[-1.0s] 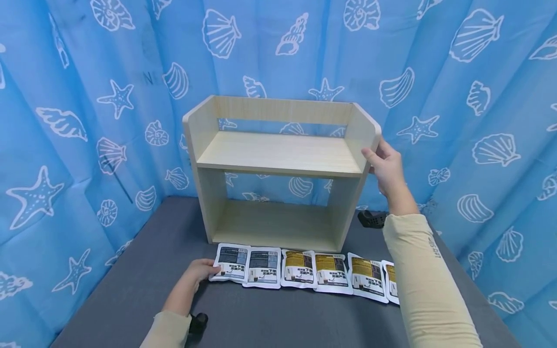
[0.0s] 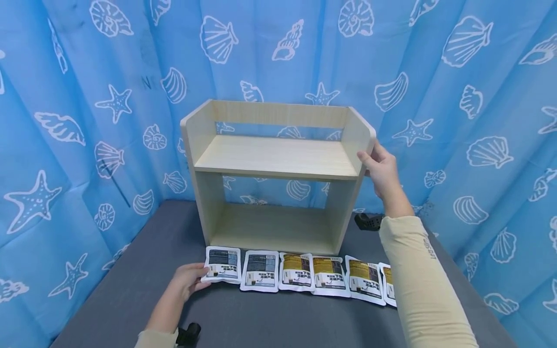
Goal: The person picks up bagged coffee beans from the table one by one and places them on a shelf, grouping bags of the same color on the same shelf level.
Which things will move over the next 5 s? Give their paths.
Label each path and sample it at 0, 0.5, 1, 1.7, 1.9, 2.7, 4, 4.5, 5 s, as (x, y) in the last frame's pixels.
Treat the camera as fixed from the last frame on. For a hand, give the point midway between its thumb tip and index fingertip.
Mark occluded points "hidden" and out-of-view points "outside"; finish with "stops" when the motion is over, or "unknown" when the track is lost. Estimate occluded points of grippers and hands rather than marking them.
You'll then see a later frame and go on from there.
white coffee bag with gray label: (222, 264) (220, 256) (219, 245) (219, 229) (218, 227) (219, 216) (232, 195) (235, 181) (237, 174)
left hand: (212, 268) (208, 261) (205, 249) (203, 234) (202, 230) (202, 217) (215, 199) (218, 186) (221, 176)

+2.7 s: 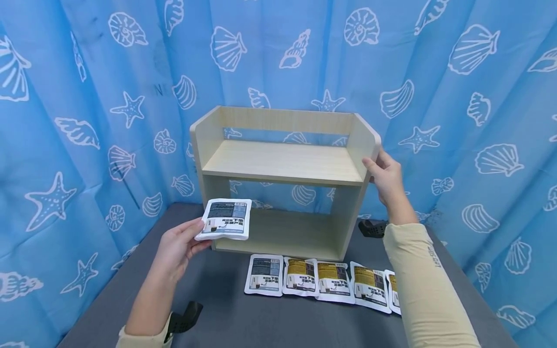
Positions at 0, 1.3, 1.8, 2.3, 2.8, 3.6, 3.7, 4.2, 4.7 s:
white coffee bag with gray label: (225, 218) (238, 198) (241, 185) (244, 177) (242, 171) (238, 161) stops
left hand: (209, 219) (221, 202) (225, 189) (228, 180) (228, 171) (229, 165) (229, 165) (230, 166) (220, 165)

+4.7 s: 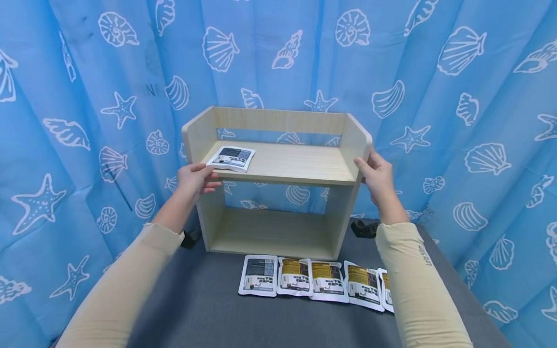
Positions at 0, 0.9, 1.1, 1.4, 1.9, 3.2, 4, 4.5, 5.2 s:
left hand: (213, 165) (208, 202) (207, 210) (214, 227) (224, 247) (236, 268) (247, 276) (250, 277) (245, 274)

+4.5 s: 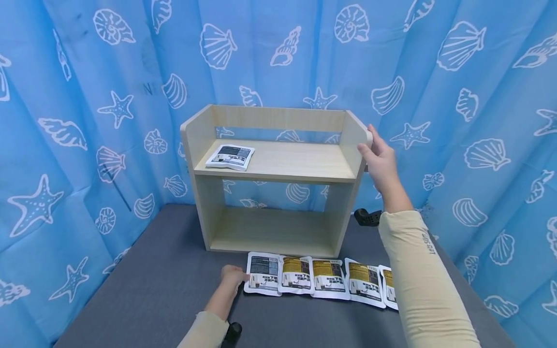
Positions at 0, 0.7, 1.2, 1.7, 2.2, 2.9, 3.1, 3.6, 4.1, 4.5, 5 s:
white coffee bag with gray label: (264, 274) (254, 273) (251, 270) (251, 262) (254, 259) (257, 250) (259, 248) (262, 242) (263, 237) (266, 231) (268, 225)
left hand: (251, 276) (246, 273) (241, 269) (240, 263) (243, 259) (246, 250) (247, 248) (250, 242) (251, 236) (253, 231) (253, 223)

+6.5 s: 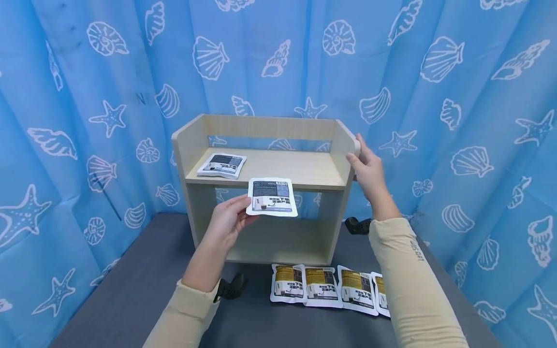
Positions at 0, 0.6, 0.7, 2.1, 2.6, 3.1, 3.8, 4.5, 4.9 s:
white coffee bag with gray label: (272, 196) (278, 187) (278, 186) (278, 169) stops
left hand: (256, 197) (263, 185) (263, 184) (270, 170) (270, 170) (262, 171) (241, 173) (201, 191) (187, 199)
right hand: (358, 142) (359, 142) (359, 142) (359, 144) (359, 144) (359, 144) (364, 157) (389, 179) (405, 197)

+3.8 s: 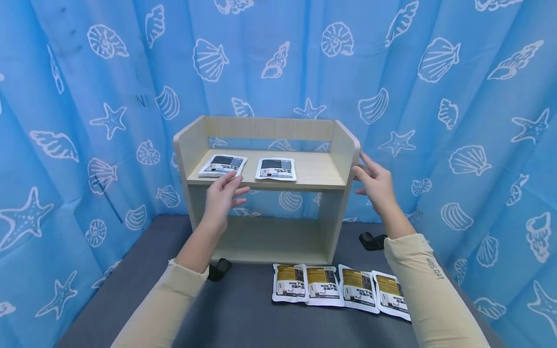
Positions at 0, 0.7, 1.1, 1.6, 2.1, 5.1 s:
left hand: (242, 174) (202, 192) (188, 200) (184, 199) (187, 192) (192, 188)
right hand: (363, 157) (389, 178) (404, 196) (417, 218) (430, 239) unknown

